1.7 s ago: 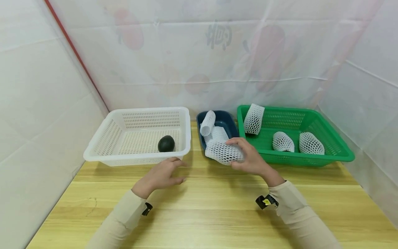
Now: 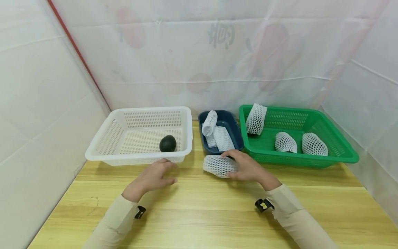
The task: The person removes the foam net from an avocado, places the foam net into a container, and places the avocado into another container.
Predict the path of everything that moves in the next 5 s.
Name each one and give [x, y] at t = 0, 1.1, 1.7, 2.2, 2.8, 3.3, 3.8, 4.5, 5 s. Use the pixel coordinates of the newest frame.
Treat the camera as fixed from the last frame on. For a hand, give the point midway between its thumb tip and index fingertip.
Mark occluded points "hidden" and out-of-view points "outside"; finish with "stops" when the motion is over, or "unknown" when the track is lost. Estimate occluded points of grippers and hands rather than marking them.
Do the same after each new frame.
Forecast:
dark green avocado: [223, 167] [222, 168] [223, 167] [224, 167] [224, 168] [223, 169] [217, 167] [212, 169] [211, 170]
left hand: [178, 175] [200, 173] [206, 165] [213, 166] [215, 167] [213, 167] [211, 167] [208, 170] [208, 170]
right hand: [228, 167] [235, 167] [238, 167] [240, 167] [239, 168] [240, 168] stops

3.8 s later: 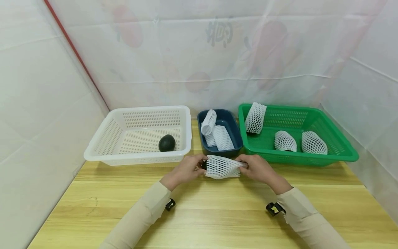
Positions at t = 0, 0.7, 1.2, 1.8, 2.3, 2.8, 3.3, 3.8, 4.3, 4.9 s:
dark green avocado: [216, 167] [212, 169] [210, 169] [211, 170] [210, 169] [206, 169] [208, 169] [211, 169] [209, 169] [202, 169]
right hand: [240, 168] [243, 168] [241, 166] [228, 170] [228, 169] [233, 168] [231, 168] [223, 170] [225, 169] [232, 167]

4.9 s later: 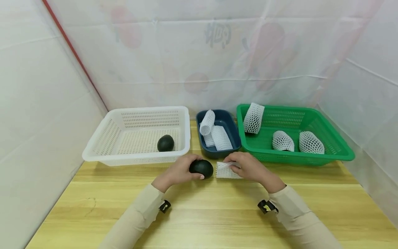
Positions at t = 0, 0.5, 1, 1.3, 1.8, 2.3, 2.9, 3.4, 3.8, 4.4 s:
dark green avocado: [201, 169] [201, 170] [196, 168] [193, 167] [189, 164] [187, 162] [182, 157] [173, 148] [170, 143] [169, 140]
white foam net: [228, 170] [230, 163] [231, 155] [229, 147] [228, 132] [227, 129] [226, 128] [225, 125] stops
left hand: [205, 170] [205, 171] [201, 170] [198, 168] [193, 165] [192, 163] [186, 157] [176, 148] [173, 144] [171, 140]
right hand: [230, 166] [231, 159] [230, 144] [229, 135] [232, 119] [234, 116] [232, 126] [225, 135] [218, 138] [206, 142]

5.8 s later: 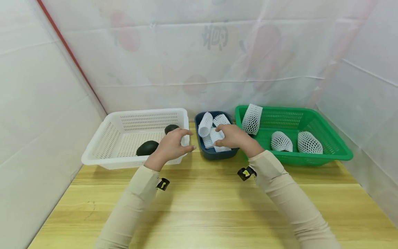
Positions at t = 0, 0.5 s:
left hand: [196, 141] [206, 141]
right hand: [218, 138] [226, 130]

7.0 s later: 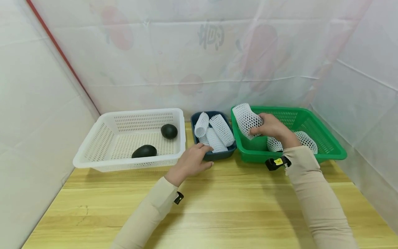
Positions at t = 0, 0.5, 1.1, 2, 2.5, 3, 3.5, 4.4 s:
dark green avocado: [251, 124] [247, 129] [238, 134] [227, 149] [221, 161] [219, 166] [217, 169] [219, 166]
white foam net: [247, 120] [242, 126] [233, 131] [221, 146] [216, 159] [214, 165] [211, 169] [213, 166]
left hand: [216, 157] [213, 162] [208, 167] [199, 171] [193, 173] [187, 173] [183, 175] [188, 174]
right hand: [256, 126] [252, 129] [244, 134] [232, 148] [228, 161] [224, 167] [222, 170] [228, 168]

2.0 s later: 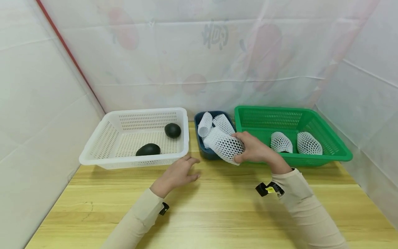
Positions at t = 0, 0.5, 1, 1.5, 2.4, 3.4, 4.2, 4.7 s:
dark green avocado: [230, 149] [224, 160] [222, 166] [219, 169] [222, 166] [225, 165] [224, 167] [223, 168]
white foam net: [224, 146] [219, 159] [216, 164] [214, 168] [216, 165] [219, 165] [220, 167] [220, 169]
left hand: [202, 170] [196, 172] [190, 172] [186, 174] [190, 173] [202, 165] [206, 171] [207, 172]
right hand: [235, 148] [231, 160] [227, 166] [225, 170] [230, 167] [235, 166] [235, 167] [233, 169]

